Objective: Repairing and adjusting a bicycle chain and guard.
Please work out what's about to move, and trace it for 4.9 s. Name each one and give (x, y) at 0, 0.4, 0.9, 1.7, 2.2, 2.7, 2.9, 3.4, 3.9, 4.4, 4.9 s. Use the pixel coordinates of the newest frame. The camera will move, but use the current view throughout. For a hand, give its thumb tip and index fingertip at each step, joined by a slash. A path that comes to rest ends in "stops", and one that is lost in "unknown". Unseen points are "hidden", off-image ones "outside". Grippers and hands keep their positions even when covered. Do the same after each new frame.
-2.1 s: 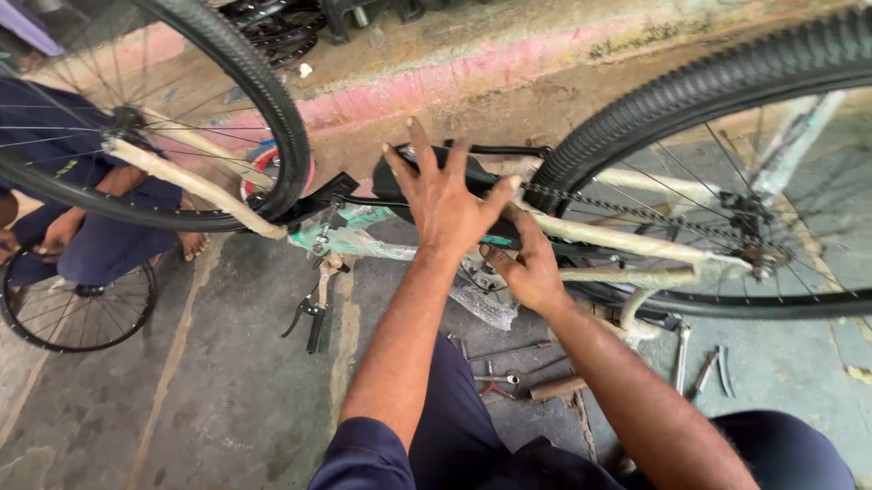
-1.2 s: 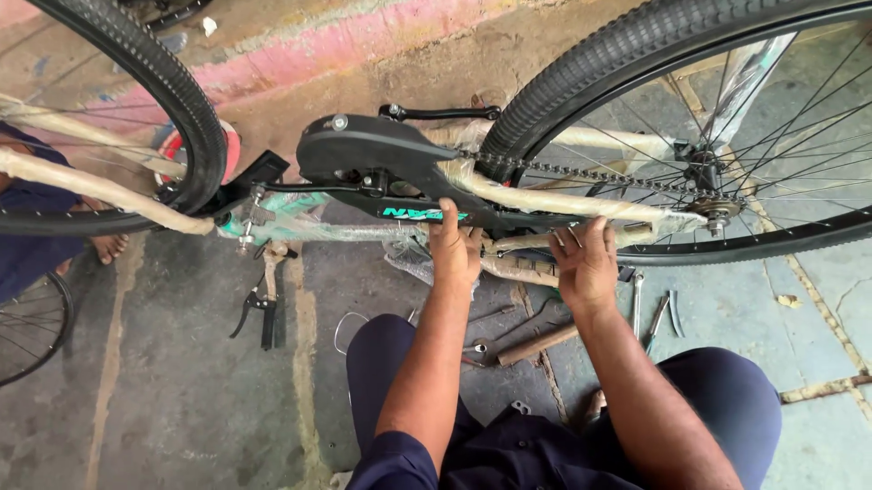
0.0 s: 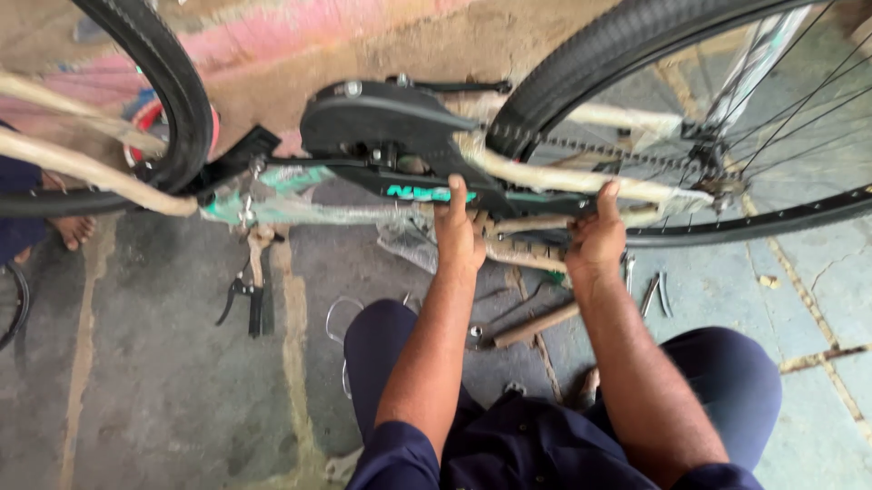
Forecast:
black pedal crank arm: (320, 162) (320, 162) (320, 162) (405, 118) (480, 142) (475, 177) (437, 201) (355, 127) (419, 203) (468, 143) (359, 117)
left hand: (456, 182)/(452, 172) (465, 187)/(475, 176) (446, 209)/(416, 185) (385, 133)/(391, 146) (520, 185)/(538, 199) (541, 222)/(544, 247) (478, 251)/(466, 256) (283, 137)/(286, 152) (438, 261)/(436, 253) (492, 193)/(471, 177) (291, 153)/(281, 130)
right hand: (617, 183)/(589, 186) (579, 246)/(576, 244) (504, 319)/(511, 307) (747, 213)/(726, 220) (742, 198)/(714, 215) (744, 196)/(721, 214) (742, 195)/(720, 212) (728, 197)/(709, 211) (722, 201)/(706, 216) (735, 197)/(715, 212) (733, 194)/(712, 211)

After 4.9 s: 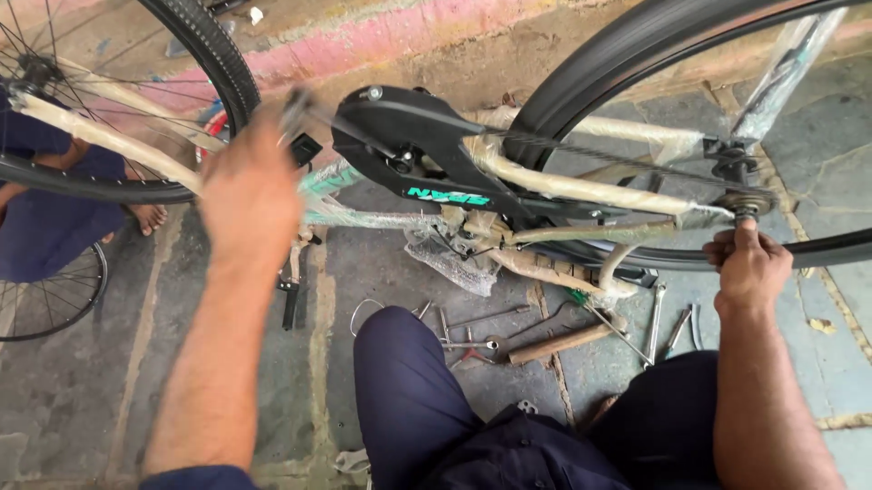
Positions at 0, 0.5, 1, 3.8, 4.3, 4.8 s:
black pedal crank arm: (349, 129) (336, 177) hidden (459, 204) stops
bicycle wheel with sprocket: (733, 167) (733, 167) (733, 167) hidden hidden (743, 193)
flat steel spanner: hidden hidden hidden hidden (332, 297) (584, 311)
left hand: (282, 158)/(274, 138) (298, 215)/(281, 229) (415, 182)/(412, 182) unknown

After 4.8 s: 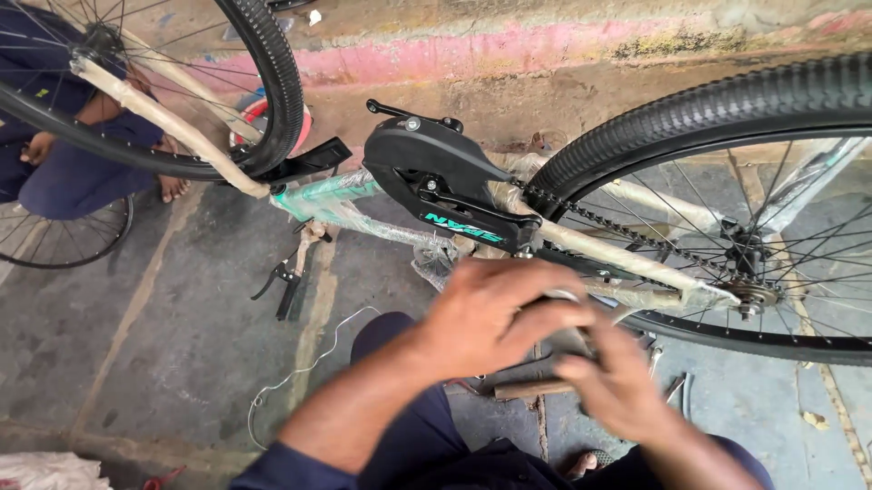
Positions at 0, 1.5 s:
bicycle wheel with sprocket: (744, 259) (489, 177)
flat steel spanner: (570, 333) (550, 181)
left hand: (569, 313)/(566, 290) (557, 220)/(564, 240)
right hand: (638, 322)/(620, 306) (404, 156)/(410, 146)

